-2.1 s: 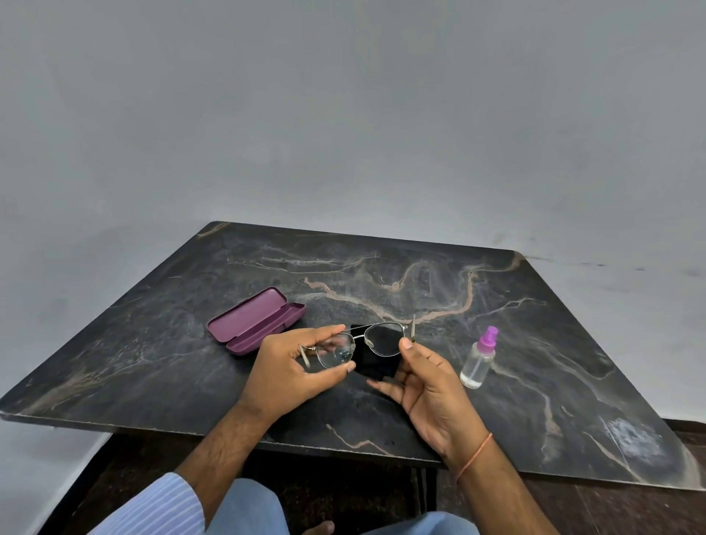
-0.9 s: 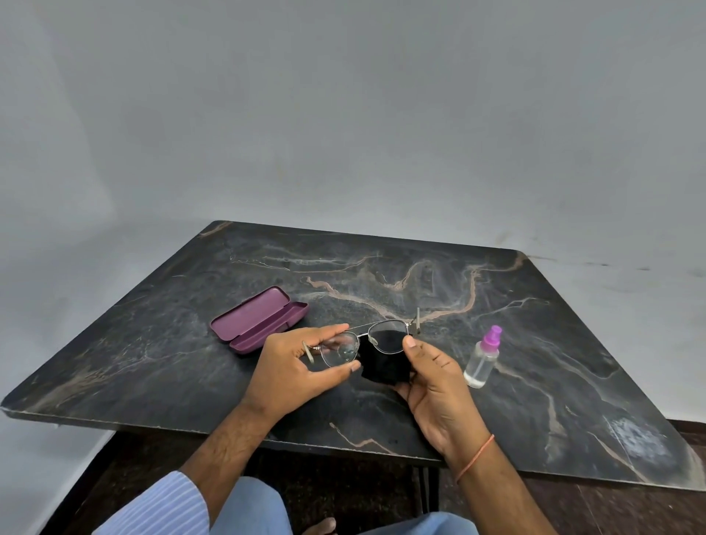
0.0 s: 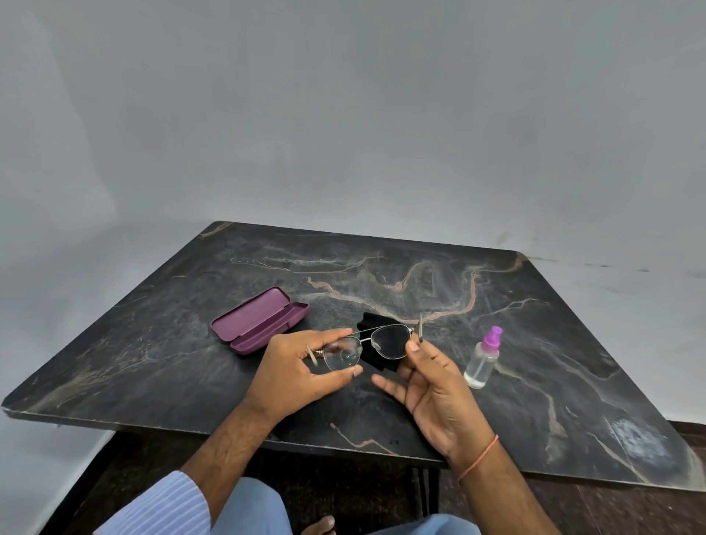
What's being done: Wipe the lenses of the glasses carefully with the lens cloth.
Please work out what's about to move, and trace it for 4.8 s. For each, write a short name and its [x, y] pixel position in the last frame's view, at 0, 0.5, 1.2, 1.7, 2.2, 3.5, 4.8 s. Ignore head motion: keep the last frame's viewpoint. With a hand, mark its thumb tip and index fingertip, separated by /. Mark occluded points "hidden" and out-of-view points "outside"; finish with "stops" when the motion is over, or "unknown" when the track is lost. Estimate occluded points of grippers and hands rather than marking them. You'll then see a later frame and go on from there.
black lens cloth: [382, 343] [389, 358] [357, 350] [341, 363] [337, 353] [347, 357] [353, 360]
right hand: [405, 348]/[389, 337] [404, 344]/[386, 345] [394, 333]/[359, 339] [382, 333]/[345, 345] [379, 327]/[343, 341] [380, 333]/[348, 343] [381, 332]/[354, 346]

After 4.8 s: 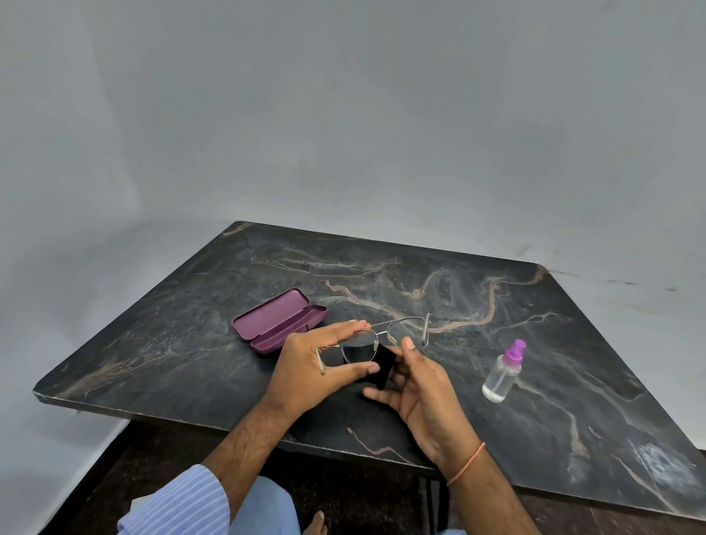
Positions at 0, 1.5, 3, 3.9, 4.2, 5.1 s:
metal-framed glasses: [383, 335] [388, 343] [375, 339] [360, 341] [351, 334] [347, 331]
black lens cloth: [373, 366] [368, 376] [394, 359] [380, 367] [372, 370] [386, 371]
left hand: [374, 366]/[363, 319] [370, 371]/[368, 319] [364, 359]/[361, 321] [368, 352]/[361, 322] [358, 339]/[352, 324] [350, 329]/[354, 321]
right hand: [403, 340]/[374, 352] [371, 360]/[369, 361] [410, 344]/[401, 341] [388, 349]/[380, 348] [382, 349]/[372, 349] [402, 345]/[388, 354]

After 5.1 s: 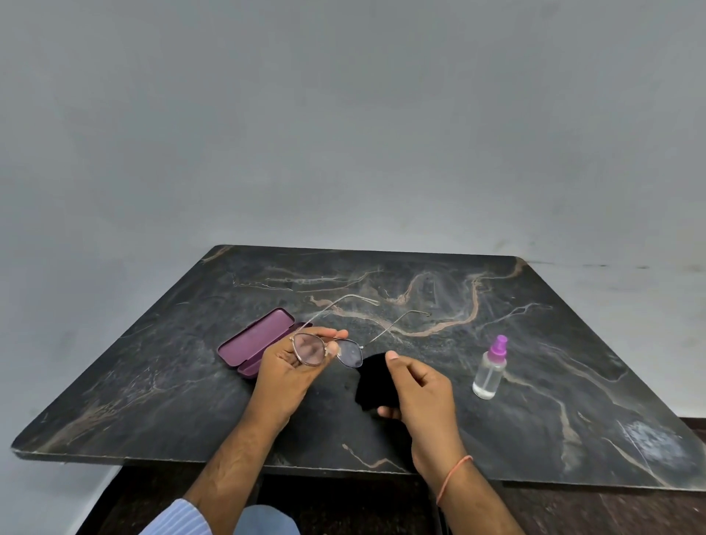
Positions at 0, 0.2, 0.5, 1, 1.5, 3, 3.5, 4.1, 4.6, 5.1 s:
metal-framed glasses: [332, 346] [339, 351] [346, 365] [348, 367] [348, 368] [343, 361] [342, 359] [343, 366] [349, 369] [351, 373]
black lens cloth: [375, 382] [372, 371] [361, 365] [368, 359] [367, 354] [359, 361] [357, 362] [359, 357] [363, 366] [363, 363]
left hand: [335, 344]/[338, 336] [342, 352]/[343, 339] [348, 364]/[347, 347] [348, 365]/[348, 346] [348, 369]/[348, 346] [342, 364]/[341, 344] [342, 361]/[340, 341] [342, 368]/[343, 344] [349, 371]/[346, 348] [352, 377]/[350, 354]
right hand: [388, 354]/[375, 365] [380, 357]/[375, 354] [365, 364]/[355, 365] [365, 366]/[357, 369] [363, 369]/[353, 364] [364, 372]/[356, 374] [362, 371]/[354, 375] [363, 367]/[352, 368] [364, 370]/[359, 370] [366, 369]/[359, 372]

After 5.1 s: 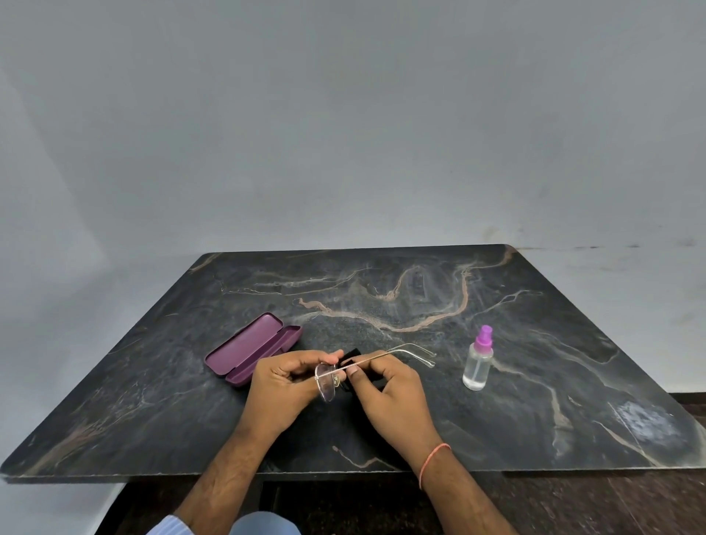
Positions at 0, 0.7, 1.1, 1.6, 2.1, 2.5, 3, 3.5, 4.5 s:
metal-framed glasses: [338, 374] [334, 368] [333, 369] [321, 357] [325, 359] [334, 351] [340, 351] [334, 340] [341, 350]
black lens cloth: [350, 363] [352, 369] [352, 364] [360, 378] [366, 381] [376, 381] [379, 381] [377, 381] [332, 357]
left hand: [338, 377]/[335, 354] [334, 370]/[330, 347] [333, 370]/[329, 348] [323, 357]/[321, 343] [331, 360]/[333, 336] [338, 373]/[342, 334] [325, 367]/[326, 329] [332, 362]/[320, 325] [335, 377]/[330, 332]
right hand: [353, 368]/[346, 372] [353, 376]/[345, 380] [353, 373]/[345, 374] [365, 358]/[359, 343] [370, 346]/[360, 349] [382, 344]/[371, 348] [383, 341]/[374, 342] [388, 345]/[383, 336] [344, 367]/[337, 337]

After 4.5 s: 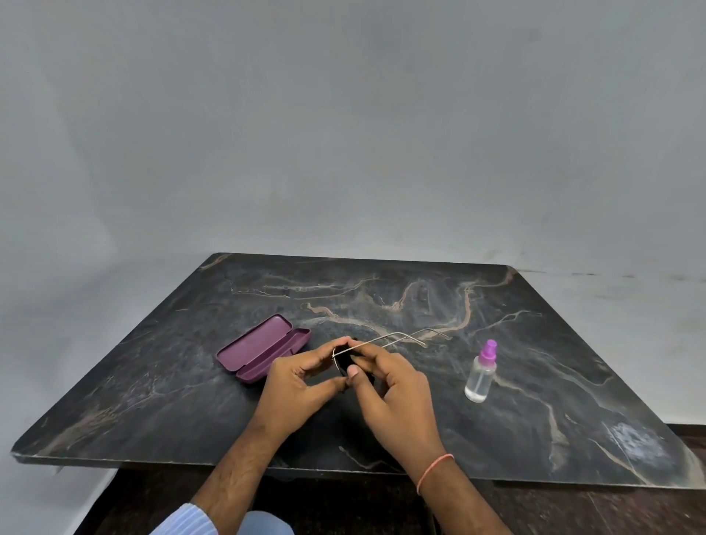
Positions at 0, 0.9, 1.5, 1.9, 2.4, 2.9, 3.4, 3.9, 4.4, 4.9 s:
right hand: [355, 370]/[351, 341] [363, 374]/[354, 346] [362, 374]/[354, 344] [364, 372]/[353, 341] [358, 365]/[352, 329] [357, 360]/[352, 325] [366, 368]/[353, 340] [362, 371]/[354, 337] [357, 370]/[350, 333] [359, 367]/[349, 325]

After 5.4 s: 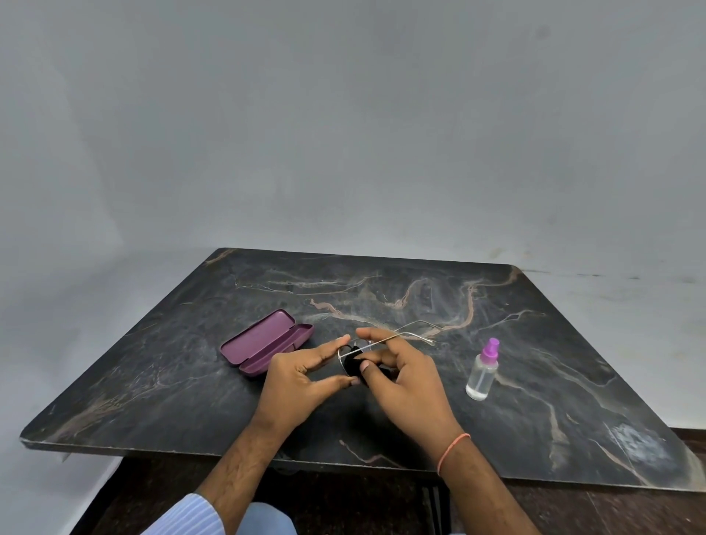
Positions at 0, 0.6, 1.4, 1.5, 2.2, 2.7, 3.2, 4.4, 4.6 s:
metal-framed glasses: [355, 354] [348, 333] [373, 341] stops
black lens cloth: [354, 363] [379, 365] [392, 362] [395, 358] [351, 374] [358, 380] [362, 370] [396, 430] [396, 430]
left hand: [355, 380]/[343, 333] [334, 352]/[326, 325] [356, 374]/[348, 330] [357, 374]/[348, 330] [355, 373]/[345, 327] [356, 375]/[347, 330] stops
right hand: [369, 365]/[358, 333] [392, 357]/[389, 347] [407, 342]/[389, 342] [407, 346]/[395, 340] [388, 345]/[355, 355] [385, 346]/[354, 352] [375, 358]/[366, 345] [408, 390]/[412, 368] [431, 343]/[444, 305]

